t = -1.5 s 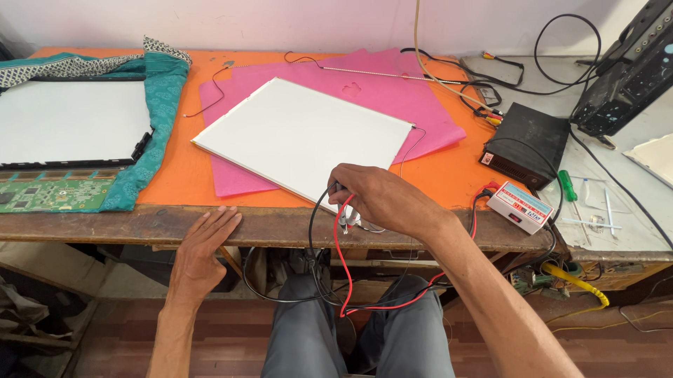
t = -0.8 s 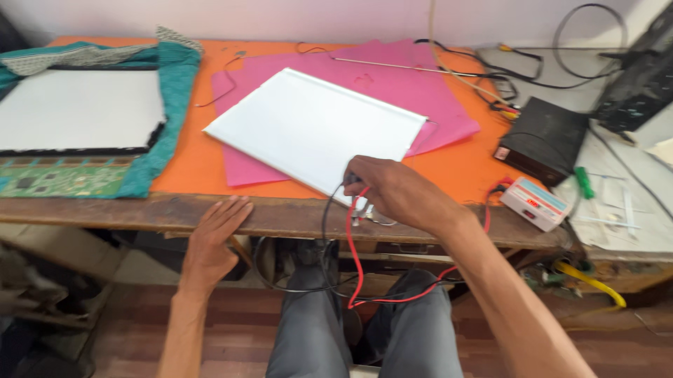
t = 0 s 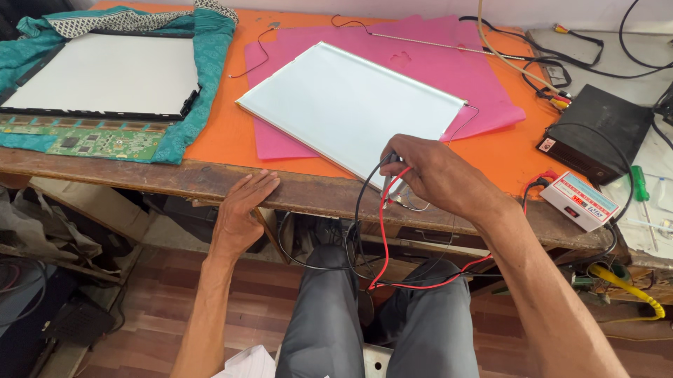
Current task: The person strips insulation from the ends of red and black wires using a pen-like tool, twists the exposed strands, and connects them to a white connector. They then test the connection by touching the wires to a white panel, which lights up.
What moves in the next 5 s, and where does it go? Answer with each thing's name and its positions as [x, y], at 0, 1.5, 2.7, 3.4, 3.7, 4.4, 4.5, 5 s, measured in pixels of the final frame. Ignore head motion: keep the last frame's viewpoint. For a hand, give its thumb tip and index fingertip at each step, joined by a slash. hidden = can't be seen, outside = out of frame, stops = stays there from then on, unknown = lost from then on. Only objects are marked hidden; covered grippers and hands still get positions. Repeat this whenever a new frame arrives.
test probe with red lead: [395, 183] [393, 186] [390, 185] [394, 186] [401, 184] [408, 179] stops
test probe with black lead: [391, 166] [390, 167] [386, 167] [392, 166] [396, 165] [403, 163] stops

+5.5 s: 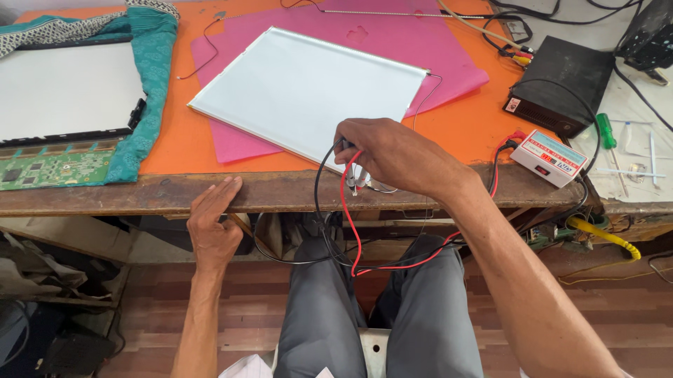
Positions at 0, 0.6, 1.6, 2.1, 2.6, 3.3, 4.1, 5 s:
test probe with red lead: [356, 168] [363, 164] [374, 163] [392, 165] [380, 171] [374, 171] [365, 174] [367, 173]
test probe with black lead: [346, 151] [353, 153] [360, 159] [385, 150] [371, 158] [365, 157] [356, 163] [356, 163]
left hand: [222, 217]/[239, 180] [265, 201]/[254, 175] [341, 195]/[340, 191] [339, 194]/[336, 190] [338, 196]/[334, 193] [339, 197]/[334, 195] [343, 199]/[338, 197] [345, 201]/[342, 198]
right hand: [342, 156]/[347, 149] [365, 146]/[356, 139] [371, 145]/[369, 139] [416, 131]/[403, 125] [389, 142]/[382, 136] [375, 148]/[374, 141] [361, 153]/[362, 145] [363, 152]/[359, 144]

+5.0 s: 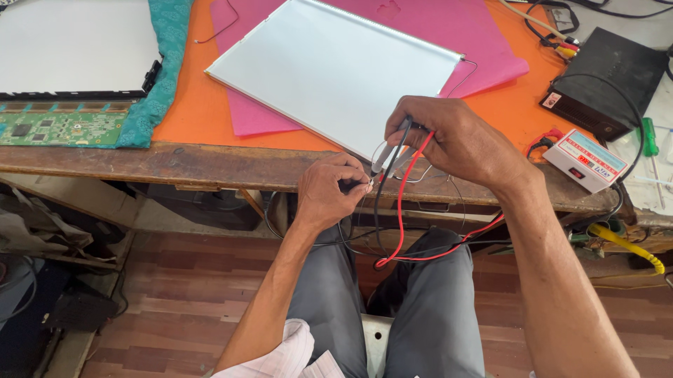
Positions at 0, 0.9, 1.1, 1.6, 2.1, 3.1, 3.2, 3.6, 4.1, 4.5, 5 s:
left hand: [368, 187]/[365, 184] [369, 187]/[368, 181] [369, 187]/[368, 182] [365, 182]/[369, 165] [392, 167]/[392, 154] [381, 163]/[383, 153] stops
right hand: [398, 137]/[395, 129] [394, 138]/[393, 132] [394, 138]/[392, 132] [392, 140]/[391, 132] [395, 144]/[391, 133] [397, 148]/[380, 105] [397, 147]/[380, 106] [397, 147]/[379, 104] [392, 148]/[374, 106] [392, 148]/[374, 105] [390, 155]/[371, 103]

